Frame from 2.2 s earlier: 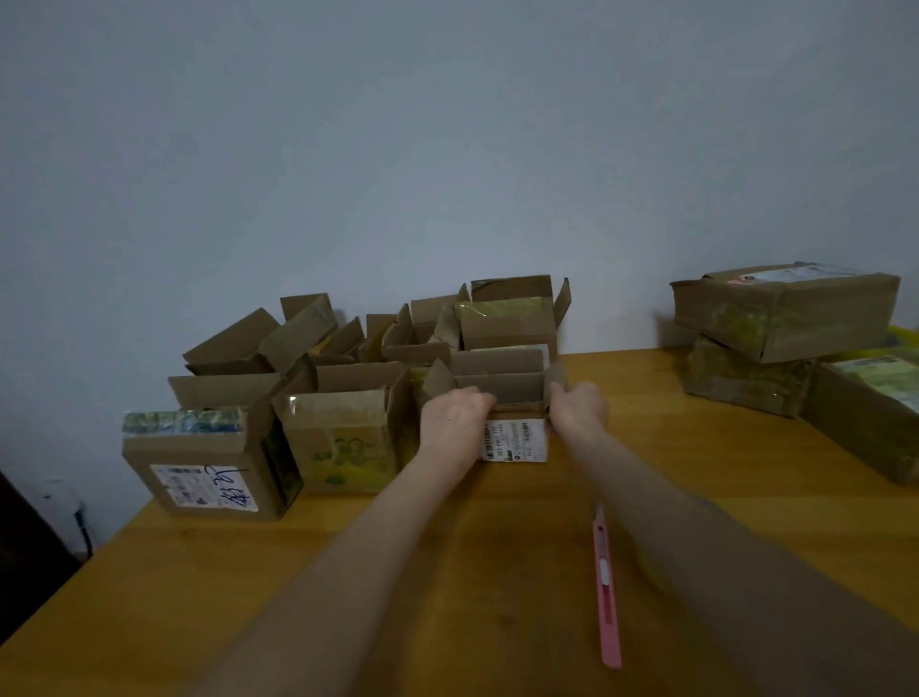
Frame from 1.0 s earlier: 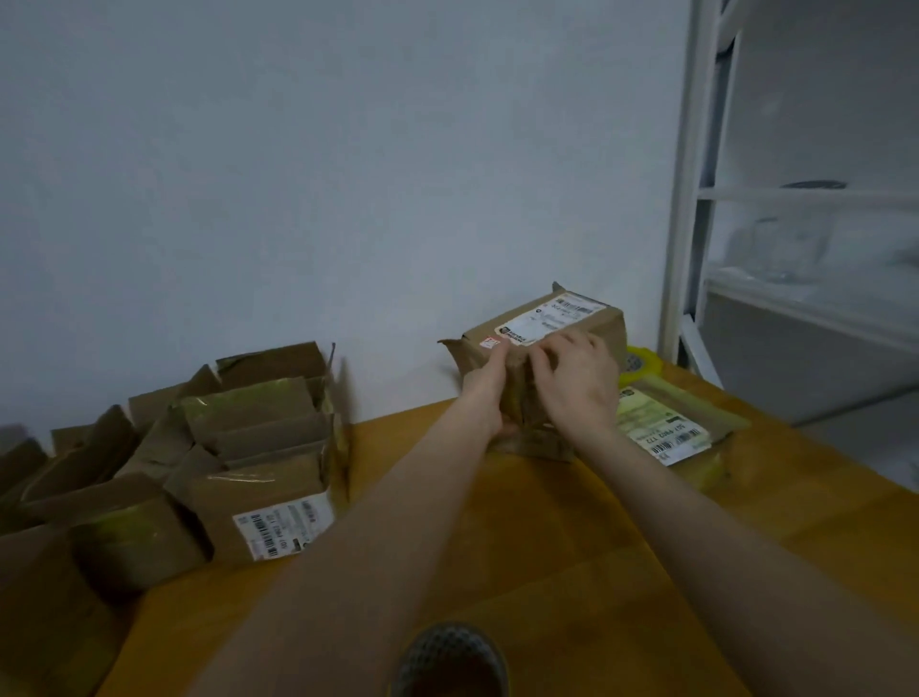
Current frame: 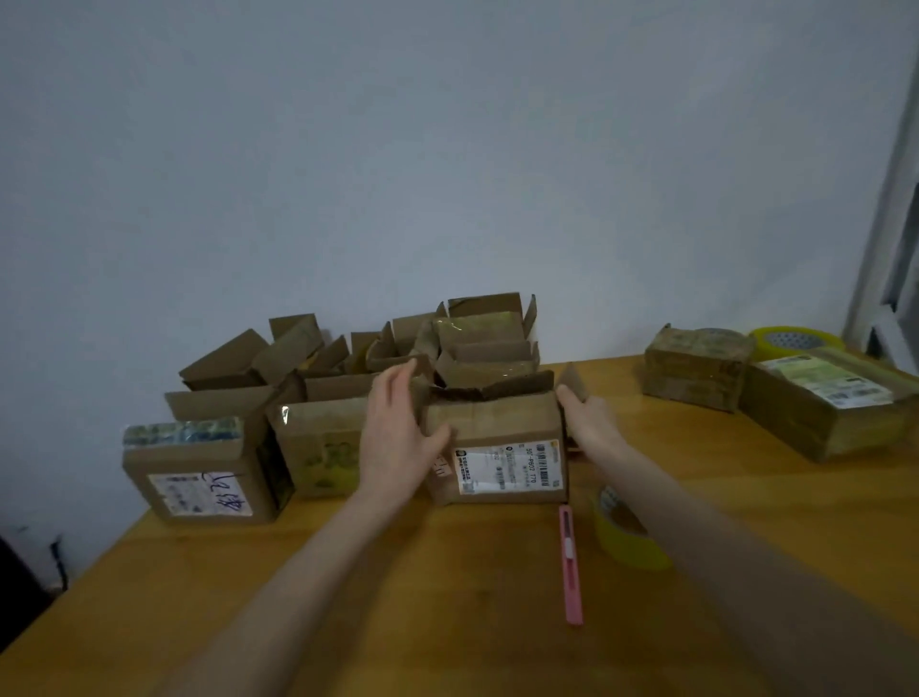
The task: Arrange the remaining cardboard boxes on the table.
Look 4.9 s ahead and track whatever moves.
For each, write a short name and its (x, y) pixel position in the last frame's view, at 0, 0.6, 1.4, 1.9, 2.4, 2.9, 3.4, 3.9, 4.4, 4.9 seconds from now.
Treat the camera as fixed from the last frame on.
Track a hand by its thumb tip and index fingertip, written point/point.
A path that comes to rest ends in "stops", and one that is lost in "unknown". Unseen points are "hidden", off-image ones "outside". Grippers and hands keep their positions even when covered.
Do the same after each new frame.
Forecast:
cardboard box with white label and red sticker: (495, 446) (485, 440) (455, 423) stops
small taped cardboard box with green print: (696, 368) (696, 368) (688, 354) (662, 365) (647, 404) (649, 393) (601, 360) (574, 347) (574, 329) (574, 329)
cardboard box with yellow-taped label: (826, 402) (826, 402) (826, 402) (826, 402) (826, 402) (826, 402) (826, 402) (826, 402) (806, 399) (727, 370)
left hand: (453, 418)/(412, 354) (462, 421)/(469, 402) (669, 345)/(647, 322) (639, 349)/(615, 343) (621, 400)/(568, 361) (621, 351)/(626, 337) (587, 306)/(587, 266) (600, 314)/(599, 285) (775, 368)/(738, 357) (695, 370)/(672, 358)
right hand: (561, 385)/(558, 416) (549, 383)/(545, 411) (697, 355)/(730, 341) (689, 347)/(726, 349) (690, 372)/(724, 380) (706, 385)/(715, 381) (606, 342)/(612, 335) (610, 327)/(613, 339) (856, 370)/(912, 348) (763, 400)/(788, 362)

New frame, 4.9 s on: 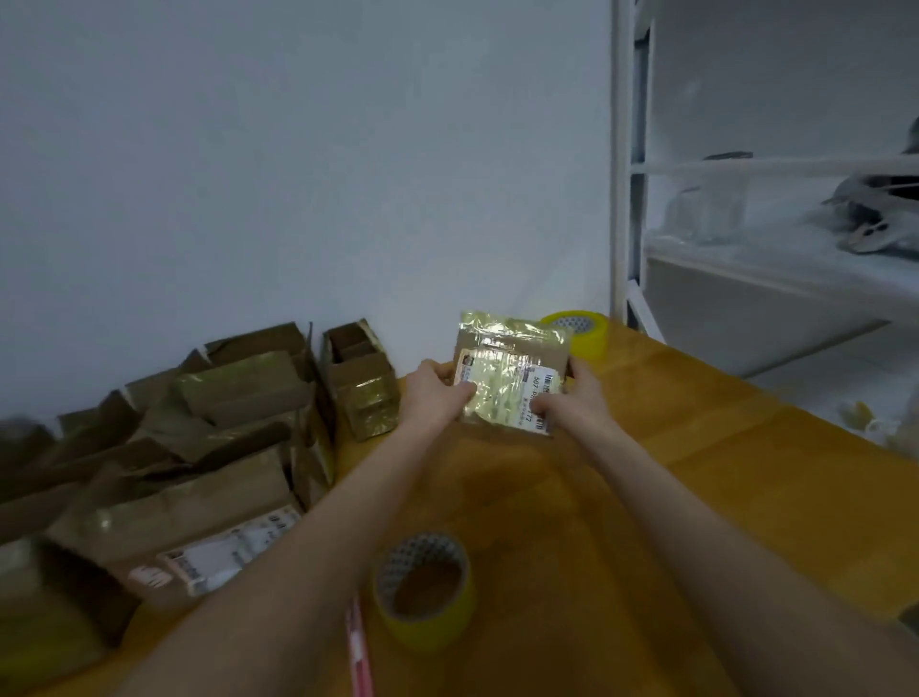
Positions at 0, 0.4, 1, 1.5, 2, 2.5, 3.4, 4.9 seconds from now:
cardboard box with white label and red sticker: (194, 532) (194, 532) (194, 532) (227, 518) (231, 508) (214, 516) stops
cardboard box with yellow-taped label: (508, 374) (450, 451) (419, 441) (363, 450) stops
pink utility knife: (358, 650) (358, 650) (358, 650) (358, 650) (358, 650) (358, 650) (464, 562) (450, 542)
yellowish roll of packing tape: (425, 589) (425, 589) (425, 589) (425, 589) (425, 589) (425, 595) hidden (533, 530)
left hand: (472, 387)/(452, 375) (412, 417)/(375, 373) (365, 401)/(375, 358) (227, 499)/(181, 415) (214, 500)/(198, 451) (313, 595)/(296, 521) (457, 567)/(441, 535) (411, 517)/(419, 511)
right hand: (533, 407)/(551, 361) (486, 379)/(514, 391) (460, 432)/(465, 431) (367, 439)/(381, 435) (365, 433)/(377, 436) (344, 580)/(384, 495) (457, 499)/(474, 491) (426, 537)/(430, 558)

